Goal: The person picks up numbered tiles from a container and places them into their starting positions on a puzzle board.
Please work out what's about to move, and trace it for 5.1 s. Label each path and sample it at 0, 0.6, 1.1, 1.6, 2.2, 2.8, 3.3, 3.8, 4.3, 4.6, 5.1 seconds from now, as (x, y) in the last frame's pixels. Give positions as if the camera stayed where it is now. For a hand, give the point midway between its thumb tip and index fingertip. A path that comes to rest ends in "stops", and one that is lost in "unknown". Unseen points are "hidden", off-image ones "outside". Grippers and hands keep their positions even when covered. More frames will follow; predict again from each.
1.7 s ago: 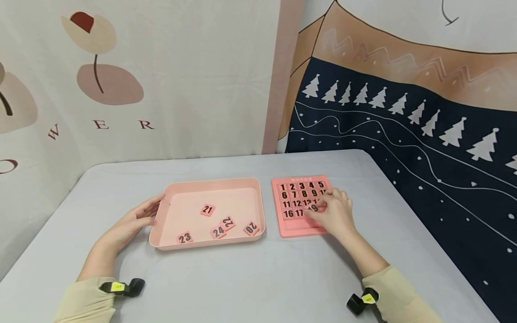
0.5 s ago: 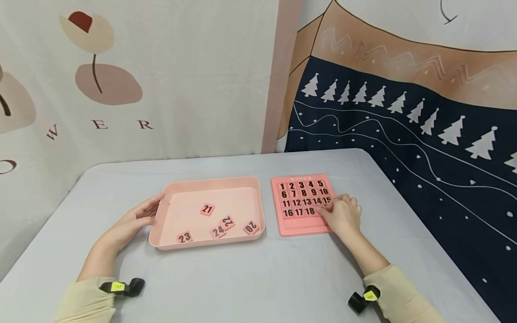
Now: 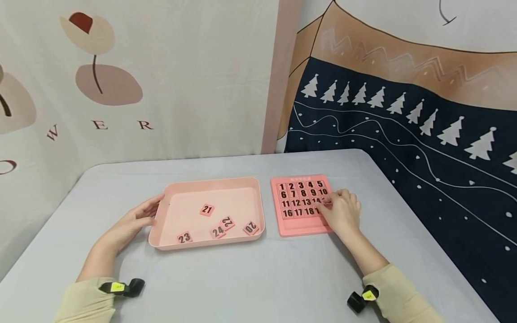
pink tile numbered 20: (250, 228) (250, 228) (251, 228) (251, 228) (253, 220) (279, 211) (313, 211) (330, 209) stops
right hand: (313, 204) (261, 211) (242, 228) (244, 231) (244, 225) (271, 214) (301, 215) (323, 211) stops

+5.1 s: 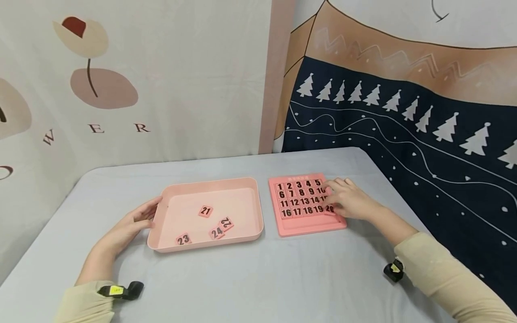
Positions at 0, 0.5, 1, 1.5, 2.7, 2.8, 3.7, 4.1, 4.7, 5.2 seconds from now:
pink tile numbered 21: (205, 211) (205, 211) (205, 211) (205, 211) (205, 211) (205, 211) (220, 205) (239, 208) (272, 213) (288, 216)
right hand: (322, 208) (320, 211) (317, 206) (277, 199) (201, 211) (200, 213) (215, 207) (235, 210) (268, 215) (284, 218)

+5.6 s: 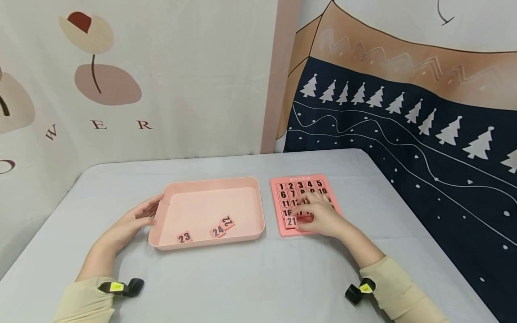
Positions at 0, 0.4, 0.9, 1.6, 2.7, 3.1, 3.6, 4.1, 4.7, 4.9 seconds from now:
pink tile numbered 22: (227, 223) (227, 223) (227, 223) (227, 223) (230, 218) (242, 209) (270, 206) (293, 212) (303, 219) (303, 220)
right hand: (288, 223) (286, 223) (279, 220) (229, 218) (225, 219) (239, 212) (266, 210) (287, 217) (298, 226) (298, 227)

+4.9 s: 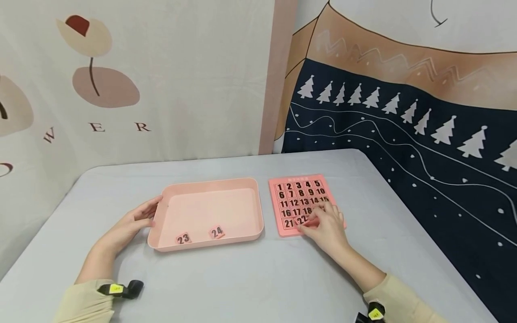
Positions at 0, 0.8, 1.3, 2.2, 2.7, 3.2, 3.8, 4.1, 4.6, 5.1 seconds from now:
pink tile numbered 23: (183, 239) (183, 239) (183, 239) (183, 239) (183, 239) (183, 239) (197, 232) (213, 229) (246, 227) (279, 223)
right hand: (296, 227) (296, 228) (287, 214) (195, 228) (181, 236) (178, 239) (192, 232) (208, 230) (241, 228) (273, 225)

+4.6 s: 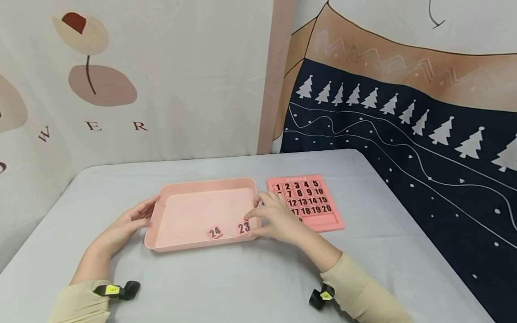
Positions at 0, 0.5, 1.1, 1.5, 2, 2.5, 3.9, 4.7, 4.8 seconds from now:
pink tile numbered 23: (244, 227) (277, 223) (303, 219) (309, 219) stops
pink tile numbered 24: (214, 232) (214, 232) (214, 232) (214, 232) (214, 232) (214, 232) (214, 233) (220, 222) (224, 222)
right hand: (239, 228) (272, 225) (299, 221) (305, 221) (304, 222) (293, 220) (208, 233) (215, 223) (219, 222)

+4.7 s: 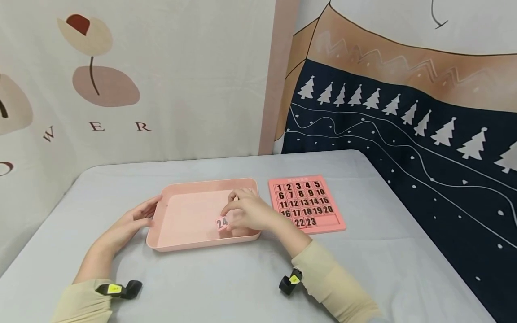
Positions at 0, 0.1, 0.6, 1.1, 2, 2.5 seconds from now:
pink tile numbered 24: (221, 223) (225, 222) (250, 220) (280, 222) (320, 217) (322, 219)
right hand: (216, 223) (220, 222) (246, 220) (275, 222) (315, 219) (317, 220)

